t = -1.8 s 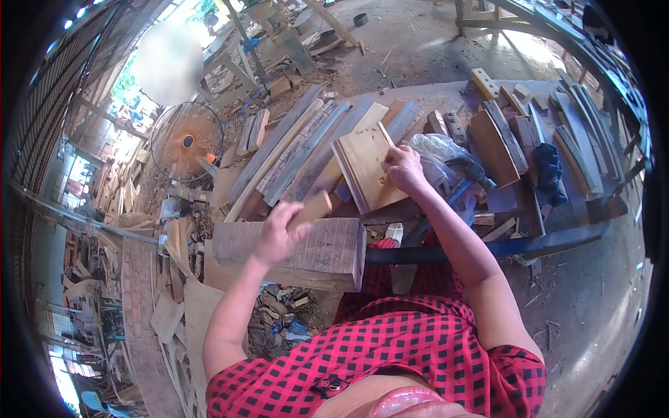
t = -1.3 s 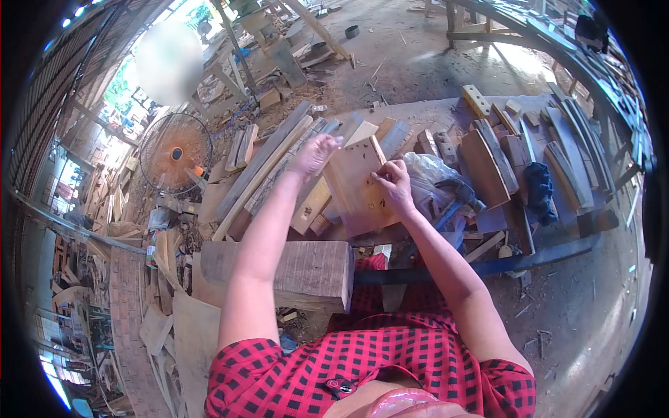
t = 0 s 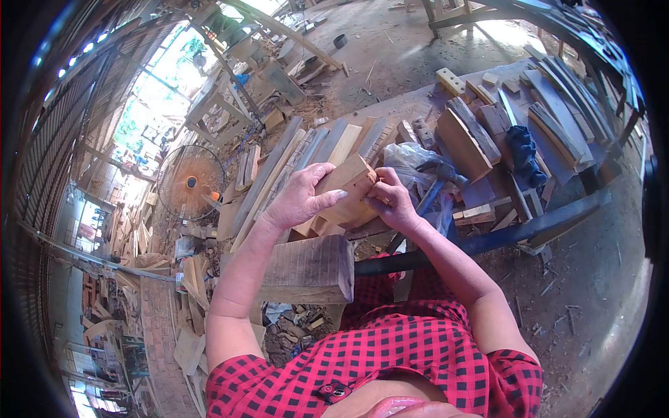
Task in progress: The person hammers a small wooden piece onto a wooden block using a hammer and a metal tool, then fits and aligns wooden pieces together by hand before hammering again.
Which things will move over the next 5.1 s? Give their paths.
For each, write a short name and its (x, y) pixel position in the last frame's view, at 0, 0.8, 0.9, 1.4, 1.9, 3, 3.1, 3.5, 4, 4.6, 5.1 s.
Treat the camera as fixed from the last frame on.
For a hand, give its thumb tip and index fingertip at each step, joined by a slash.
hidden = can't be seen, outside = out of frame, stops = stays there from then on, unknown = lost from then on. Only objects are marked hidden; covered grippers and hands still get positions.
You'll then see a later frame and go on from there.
small light wooden strip: (340, 179) (334, 172) (334, 171) (331, 164) (330, 164) (335, 169) (336, 170) (336, 176) (338, 177) (347, 171) (343, 170)
grooved wooden panel: (350, 204) (354, 197) (352, 196) (347, 195) (345, 196) (360, 194) (360, 194) (358, 199) (354, 200) stops
left hand: (345, 198)/(337, 172) (343, 190)/(337, 169) (341, 190)/(335, 169) (336, 180)/(338, 164) (338, 185)/(336, 164) (343, 189)/(340, 166) (346, 194)/(341, 165) (347, 198)/(340, 171) (345, 197)/(339, 170) (349, 198)/(352, 155) (345, 196)/(354, 155)
right hand: (369, 202)/(371, 196) (364, 157)/(367, 157) (361, 154)/(364, 154) (349, 146)/(350, 147) (347, 144)/(349, 145) (373, 159)/(376, 160) (372, 147)/(374, 147) (347, 146)/(349, 142) (346, 152)/(349, 148) stops

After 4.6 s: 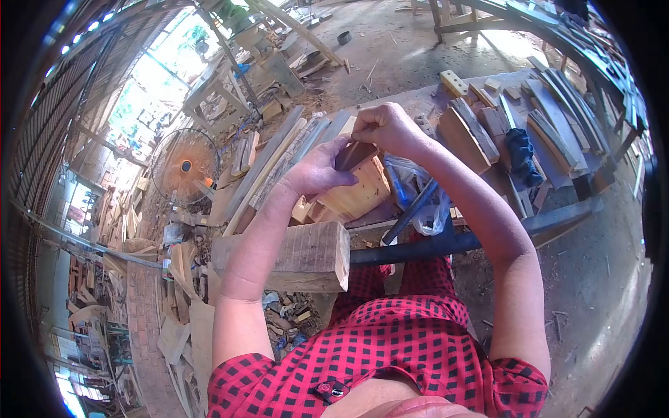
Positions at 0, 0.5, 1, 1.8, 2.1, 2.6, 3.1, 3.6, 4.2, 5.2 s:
small light wooden strip: (353, 156) (349, 154) (350, 151) (346, 152) (348, 152) (348, 148) (349, 145) (347, 130) (347, 122) (297, 250)
grooved wooden panel: (358, 188) (356, 185) (360, 182) (358, 180) (359, 181) (357, 181) (357, 182) (353, 175) (349, 171) (339, 181)
left hand: (355, 181)/(359, 141) (351, 179)/(361, 141) (352, 176)/(361, 138) (348, 175)/(358, 136) (350, 176)/(359, 137) (363, 152)/(353, 130) (361, 159)/(356, 137) (357, 142)/(347, 125) (351, 135)/(348, 121) (316, 256)/(307, 235)
right hand: (356, 135)/(359, 134) (357, 137)/(359, 132) (359, 132)/(357, 128) (359, 133)/(356, 129) (360, 136)/(356, 129) (359, 136)/(357, 130) (357, 130)/(358, 128) (350, 115)/(352, 111) (345, 113)/(349, 107) (309, 236)/(311, 231)

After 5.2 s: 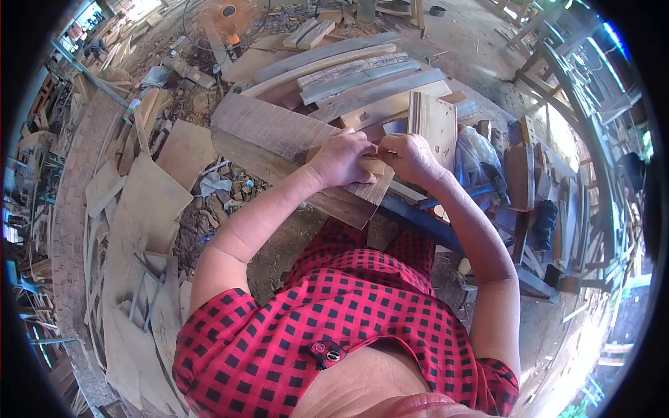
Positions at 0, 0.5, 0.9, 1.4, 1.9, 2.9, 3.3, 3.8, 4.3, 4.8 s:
claw hammer: (470, 192) (470, 192) (470, 192) (470, 192) (464, 195) (461, 198) (416, 171) (420, 164) (412, 168) (425, 166)
thin metal nail: (378, 155) (373, 157) hidden hidden hidden (366, 165) (363, 157) (365, 157) (368, 158) (368, 163)
left hand: (368, 179)/(372, 153) (376, 175)/(375, 158) (374, 163)/(373, 156) (379, 163)/(374, 162) (377, 162)/(372, 160) (376, 165)/(372, 163) (377, 164)/(370, 163) (376, 166)/(371, 163) stops
right hand: (380, 156)/(383, 153) (378, 158)/(383, 156) (378, 158)/(383, 153) (446, 165)/(451, 160) (463, 183)/(478, 183) (459, 196)/(465, 180) (413, 172)/(411, 150) (415, 169)/(414, 147) (415, 168)/(412, 150) (421, 172)/(421, 149)

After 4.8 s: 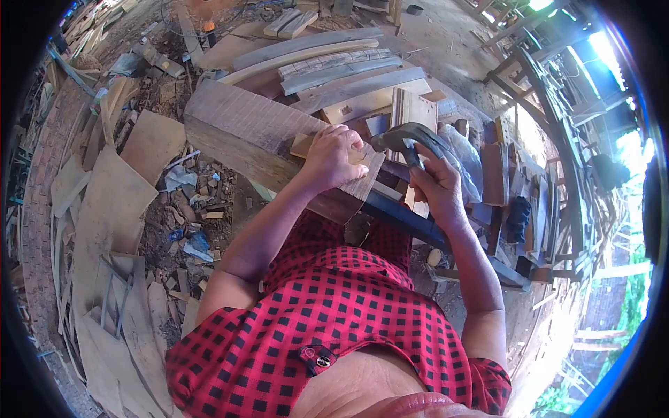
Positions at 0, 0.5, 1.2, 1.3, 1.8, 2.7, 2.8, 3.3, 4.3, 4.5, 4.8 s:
claw hammer: (416, 163) (408, 148) (415, 149) (429, 139) (448, 147) (411, 156) (413, 152) (426, 157) (414, 162) stops
left hand: (363, 165)/(355, 151) (360, 175)/(352, 150) (359, 173)/(353, 151) (360, 175)/(355, 151) (333, 131)/(331, 106) (357, 176)/(353, 147) (356, 175)/(352, 147) (365, 166)/(358, 149) (371, 160)/(366, 158) stops
right hand: (413, 168)/(412, 146) (403, 153)/(402, 127) (411, 145)/(406, 130) (428, 132)/(422, 118) (448, 142)/(444, 125) (405, 147)/(398, 141) (407, 146)/(399, 139) (421, 153)/(416, 140) (408, 167)/(410, 147) stops

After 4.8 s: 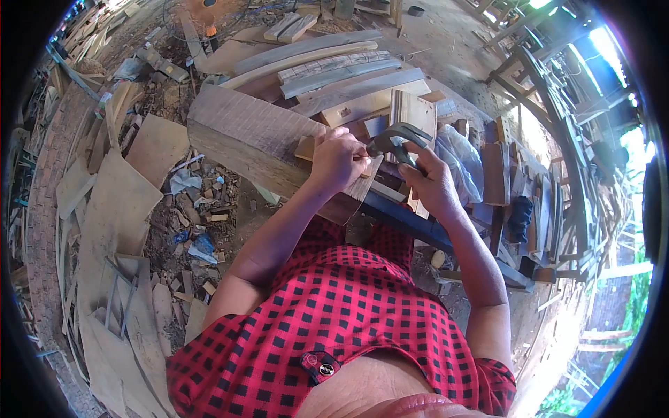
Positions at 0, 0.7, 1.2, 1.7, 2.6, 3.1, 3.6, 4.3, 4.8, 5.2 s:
claw hammer: (407, 162) (418, 149) (419, 146) (404, 160) (410, 148) (428, 131) (429, 132) (415, 147) (426, 136) (428, 140)
left hand: (367, 160)/(362, 158) (368, 161)/(363, 159) (368, 160)/(363, 159) (367, 161)/(362, 159) (370, 178)/(363, 152) (370, 177)/(361, 151) (370, 177)/(361, 152) (369, 175)/(357, 140) stops
right hand: (402, 169)/(405, 148) (412, 155)/(411, 136) (413, 148)/(415, 129) (404, 159)/(404, 142) (406, 150)/(403, 133) (420, 130)/(416, 115) (419, 130)/(417, 111) (411, 143)/(409, 129) (420, 130)/(417, 117) (422, 134)/(418, 122)

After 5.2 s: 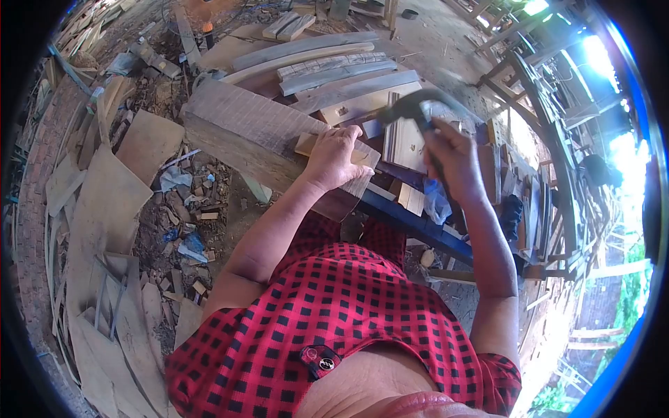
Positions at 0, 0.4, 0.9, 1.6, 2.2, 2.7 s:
small light wooden strip: (334, 150) (334, 151) (333, 152) (336, 153) (344, 159) (351, 158)
claw hammer: (429, 138) (416, 151) (419, 145) (456, 192) (457, 224) (457, 224)
left hand: (368, 172)/(357, 136) (369, 173)/(357, 135) (368, 171)/(358, 136) (354, 172)/(348, 145) (355, 145)/(360, 143) (364, 172)/(359, 150)
right hand: (424, 133)/(419, 121) (412, 146)/(407, 142) (417, 138)/(410, 136) (454, 185)/(454, 178) (458, 211)/(455, 211) (461, 211)/(456, 218)

